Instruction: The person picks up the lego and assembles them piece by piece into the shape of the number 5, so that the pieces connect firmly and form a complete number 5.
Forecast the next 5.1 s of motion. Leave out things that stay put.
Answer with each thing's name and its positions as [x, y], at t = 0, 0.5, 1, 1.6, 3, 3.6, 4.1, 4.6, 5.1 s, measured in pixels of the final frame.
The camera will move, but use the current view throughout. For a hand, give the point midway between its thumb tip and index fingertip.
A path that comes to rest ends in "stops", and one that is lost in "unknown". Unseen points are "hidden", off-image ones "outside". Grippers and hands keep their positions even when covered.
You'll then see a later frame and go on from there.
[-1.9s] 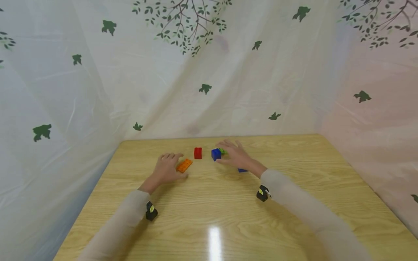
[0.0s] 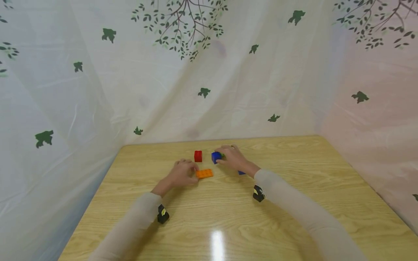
flat orange lego plate: [204, 174] [212, 173] stops
small square blue lego brick: [216, 157] [217, 157] [216, 157] [215, 156] [217, 160] [217, 164] stops
left hand: [198, 176] [206, 175] stops
right hand: [217, 156] [216, 156] [217, 156] [216, 154] [219, 158] [218, 162] stops

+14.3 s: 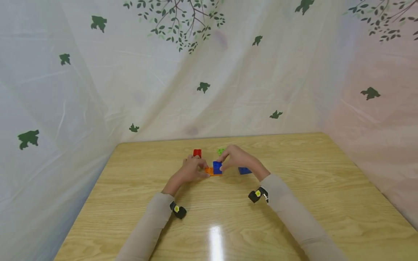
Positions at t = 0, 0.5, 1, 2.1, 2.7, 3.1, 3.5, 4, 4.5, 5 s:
right hand: [219, 166] [219, 166] [219, 167] [219, 166] [229, 165] [238, 168] [245, 168] [251, 169] stops

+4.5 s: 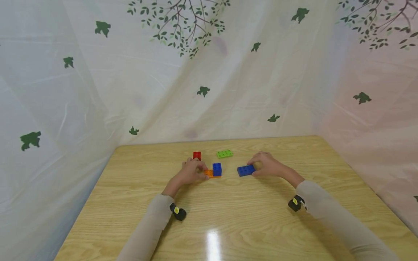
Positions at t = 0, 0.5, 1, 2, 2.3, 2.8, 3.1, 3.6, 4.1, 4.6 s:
long blue lego brick: [246, 170] [244, 170] [240, 168] [225, 155] [220, 153] [216, 153] [216, 153] [214, 157] stops
right hand: [250, 170] [248, 169] [245, 167] [230, 156] [224, 155] [219, 156] [218, 158] [217, 161] stops

